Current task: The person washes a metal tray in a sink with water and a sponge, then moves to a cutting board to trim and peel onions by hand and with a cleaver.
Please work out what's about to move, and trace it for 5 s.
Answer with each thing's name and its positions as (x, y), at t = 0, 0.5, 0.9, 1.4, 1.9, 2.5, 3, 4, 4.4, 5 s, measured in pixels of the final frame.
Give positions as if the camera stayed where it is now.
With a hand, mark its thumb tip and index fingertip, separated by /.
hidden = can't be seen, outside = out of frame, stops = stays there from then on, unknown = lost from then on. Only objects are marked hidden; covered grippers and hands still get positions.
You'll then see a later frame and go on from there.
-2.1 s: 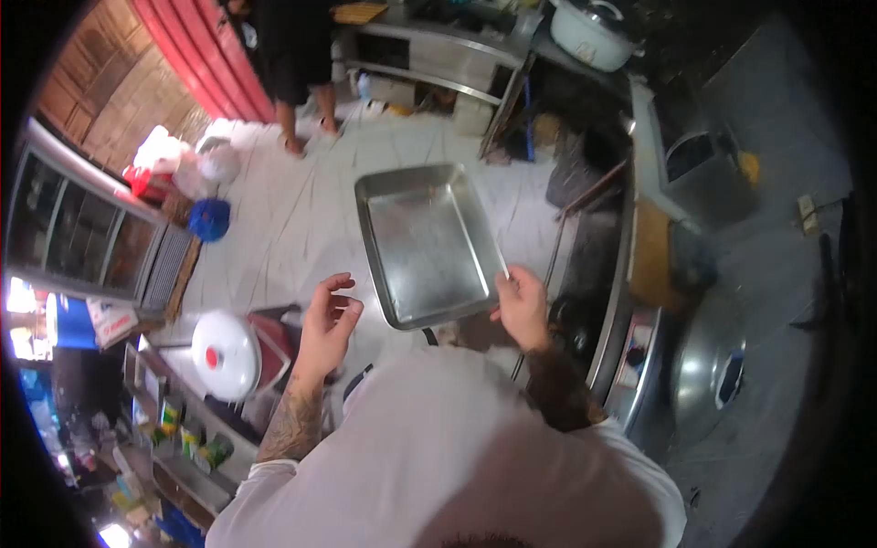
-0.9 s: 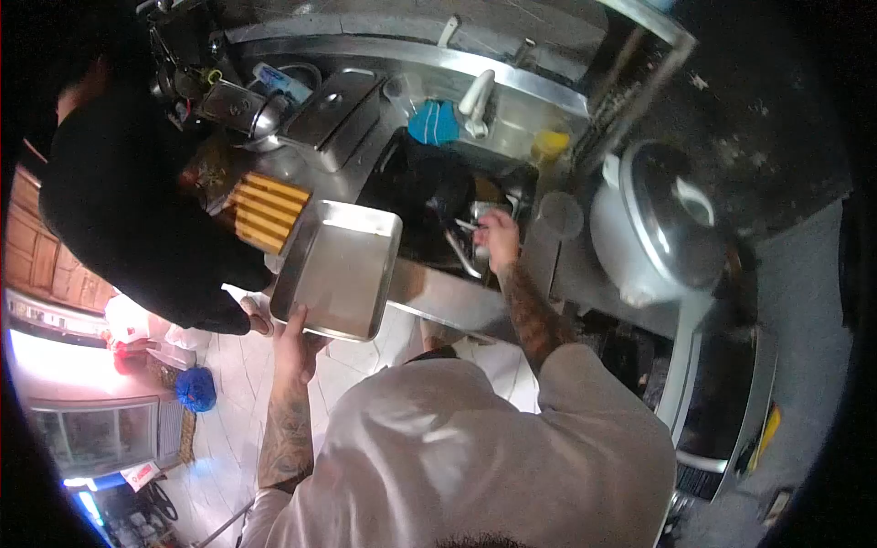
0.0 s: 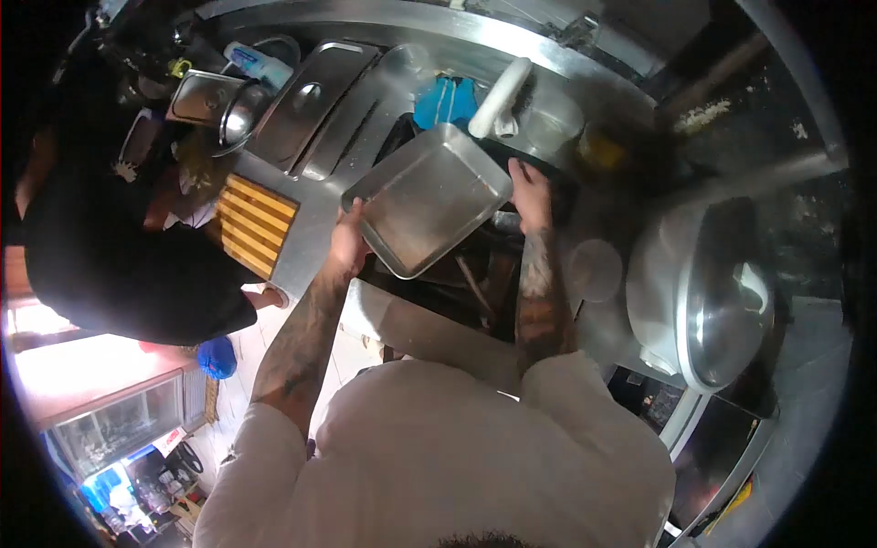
rectangular metal tray: (426, 200) (473, 169) (446, 173) (437, 191) (482, 193) (442, 168) (418, 130) (468, 192) (485, 207) (408, 187)
left hand: (359, 196)/(371, 194) (404, 189)/(416, 193) (398, 181)/(387, 155) (375, 178)/(382, 179) (424, 200)/(431, 208) (398, 176)/(396, 162) (391, 185)/(394, 112) (411, 203)/(422, 199) (434, 203)/(444, 202) (381, 205)/(355, 179)
right hand: (514, 161)/(514, 161) (539, 197)/(545, 169) (515, 200)/(507, 186) (516, 193)/(499, 181) (540, 223)/(549, 196) (508, 206)/(507, 181) (487, 207)/(491, 193) (456, 209)/(451, 177) (431, 179)/(436, 175) (489, 168)/(485, 161)

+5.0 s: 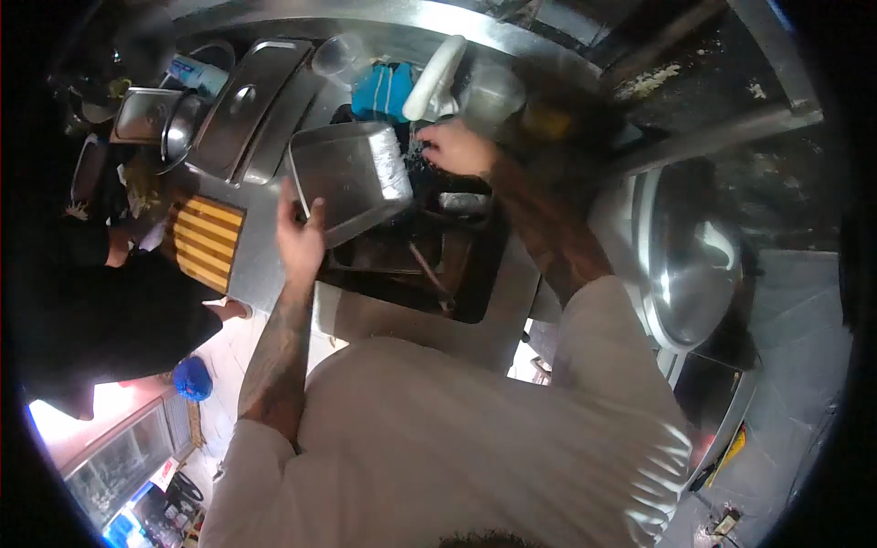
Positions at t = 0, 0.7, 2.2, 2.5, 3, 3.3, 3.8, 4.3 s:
rectangular metal tray: (349, 181) (315, 183) (325, 214) (333, 226) (325, 236) (339, 231) (307, 230) (356, 223)
yellow sponge: (545, 121) (539, 114) (453, 151) (330, 213) (341, 221) (291, 252) (354, 235) (274, 211)
left hand: (323, 203)/(295, 180) (284, 248)/(256, 205) (292, 238)/(257, 216) (304, 252)/(271, 226) (293, 263)/(263, 237) (297, 259)/(272, 231) (279, 263)/(247, 240) (306, 257)/(282, 232)
right hand: (430, 152)/(425, 145) (539, 103)/(543, 103) (440, 157)/(458, 151) (335, 231)/(335, 223) (345, 219)/(337, 203) (301, 260)/(294, 252) (371, 248)/(371, 240) (289, 220)/(279, 208)

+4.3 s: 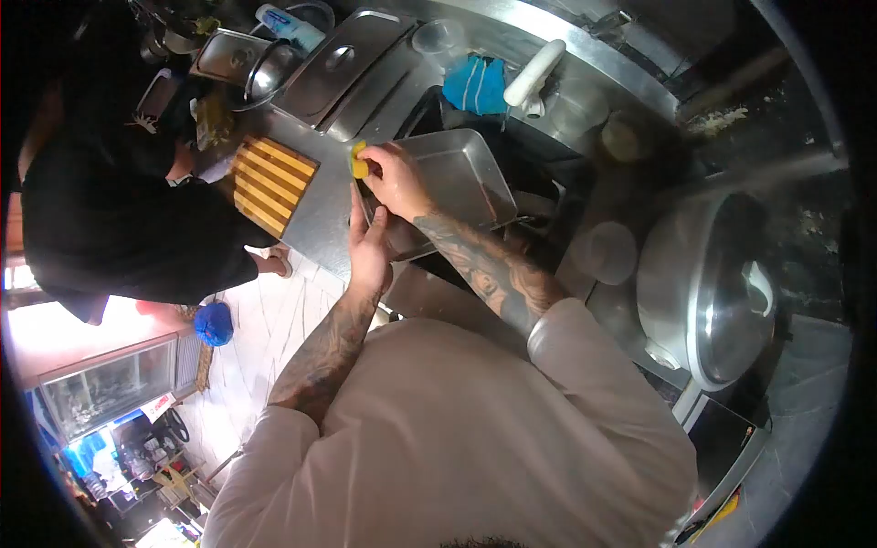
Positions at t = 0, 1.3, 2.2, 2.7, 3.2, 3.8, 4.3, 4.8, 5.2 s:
rectangular metal tray: (438, 189) (430, 196) (420, 173) (471, 167) (470, 173) (457, 169) (494, 176) (497, 165) (484, 126)
yellow sponge: (359, 160) (427, 218) (591, 123) (626, 134) stops
left hand: (383, 208)/(362, 182) (388, 210)/(367, 179) (373, 180)/(355, 153) (414, 164)/(407, 147) (409, 175)/(404, 153) (397, 176)/(396, 160) (438, 168)/(449, 158) (450, 170)/(445, 147) (449, 153)/(450, 147)
right hand: (371, 172)/(365, 158) (426, 216)/(423, 206) (594, 127)/(602, 118) (539, 125)/(538, 119) (534, 110)/(538, 118) (528, 108)/(543, 104) (486, 120)/(494, 130) (493, 112)/(484, 113) (495, 112)/(489, 120)

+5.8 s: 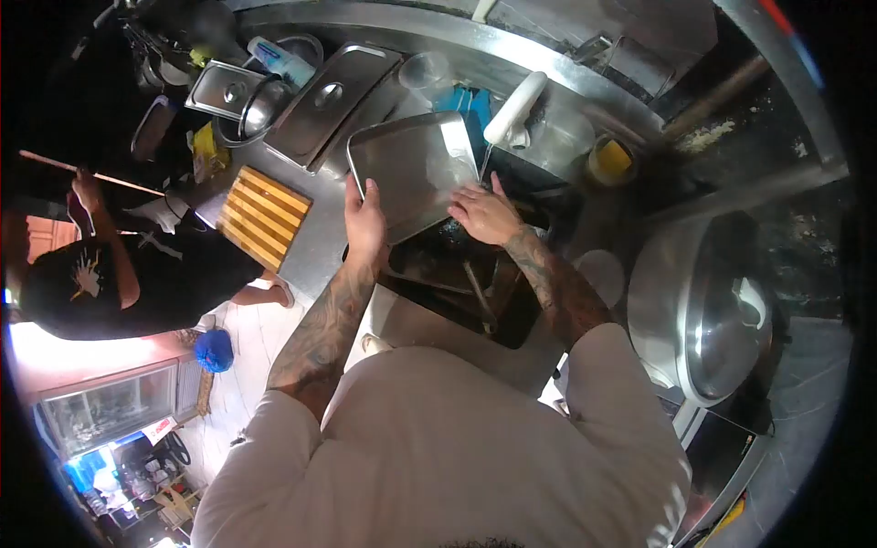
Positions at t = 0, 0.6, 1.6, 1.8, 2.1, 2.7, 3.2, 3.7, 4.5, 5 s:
rectangular metal tray: (412, 174) (471, 207) (467, 197) (470, 198) (467, 204) (420, 172) (490, 178) (488, 225) (526, 194) (472, 179)
left hand: (368, 180)/(370, 168) (416, 216)/(438, 223) (414, 205)/(428, 206) (416, 203)/(432, 204) (412, 205)/(427, 208) (369, 171)/(376, 167) (447, 208)/(434, 189) (504, 216)/(513, 213) (474, 172)/(462, 139) (514, 202)/(501, 157)
right hand: (456, 213)/(460, 204) (466, 207)/(468, 195) (455, 208)/(463, 173) (446, 238)/(440, 201) (452, 236)/(441, 196) (494, 189)/(486, 159) (539, 202)/(550, 166) (503, 307)/(519, 254) (542, 259)/(576, 219) (507, 238)/(533, 206)

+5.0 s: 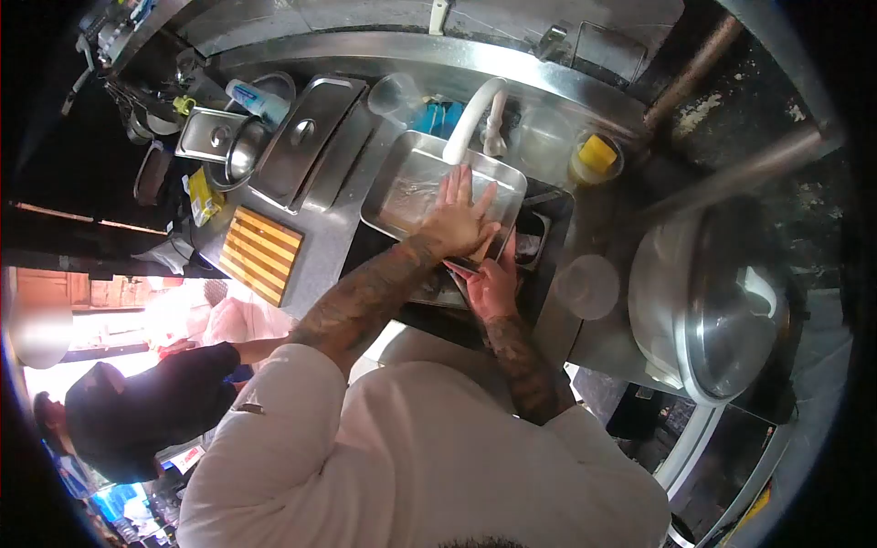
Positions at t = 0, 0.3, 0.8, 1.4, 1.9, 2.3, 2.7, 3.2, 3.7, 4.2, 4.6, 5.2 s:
rectangular metal tray: (443, 201) (443, 190) (418, 197) (455, 191) (463, 187) (418, 200) (425, 213) (471, 215) (477, 211) (494, 220) (450, 214) (429, 217)
left hand: (492, 218)/(474, 172) (485, 208)/(468, 169) (477, 207)/(481, 181) (436, 258)/(433, 228) (456, 244)/(452, 234) (471, 237)/(480, 210) (479, 228)/(483, 196) (428, 203)/(415, 169) (429, 210)/(418, 213) (441, 216)/(427, 220) (462, 234)/(449, 189) (476, 220)/(447, 187)
right hand: (483, 258)/(510, 220) (482, 246)/(505, 207) (481, 242)/(482, 208) (504, 226)/(516, 203) (506, 233)/(509, 212) (490, 234)/(476, 223) (493, 235)/(480, 224) (524, 246)/(528, 228) (506, 267)/(539, 218) (522, 272)/(550, 230) (492, 270)/(505, 231) (497, 243)/(486, 227)

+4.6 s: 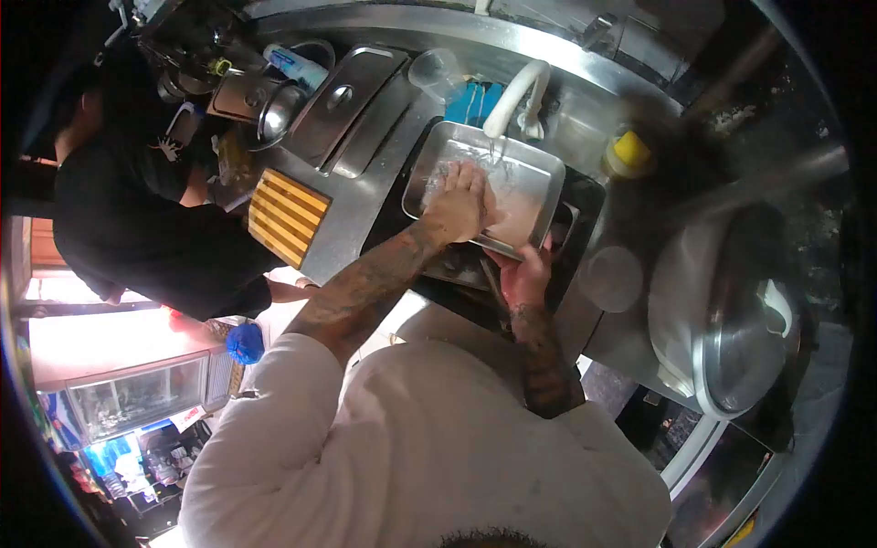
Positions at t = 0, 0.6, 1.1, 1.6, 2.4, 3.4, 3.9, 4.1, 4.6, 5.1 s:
rectangular metal tray: (484, 189) (463, 189) (471, 180) (469, 197) (466, 180) (506, 182) (445, 172) (435, 176) (460, 167) (515, 148)
left hand: (493, 211)/(484, 165) (509, 198)/(483, 163) (527, 240)/(544, 214) (493, 216)/(492, 193) (413, 180)/(415, 161) (455, 201)/(455, 191) (423, 212)/(408, 183) (413, 227)/(391, 185) (430, 225)/(435, 215) (481, 187)/(471, 162)
right hand: (520, 249)/(536, 212) (528, 222)/(519, 205) (540, 206)/(528, 194) (535, 220)/(525, 207) (522, 216)/(513, 203) (579, 158)/(557, 159) (509, 141)/(495, 141) (490, 136)/(488, 135) (513, 157)/(510, 154) (563, 162)/(577, 145)

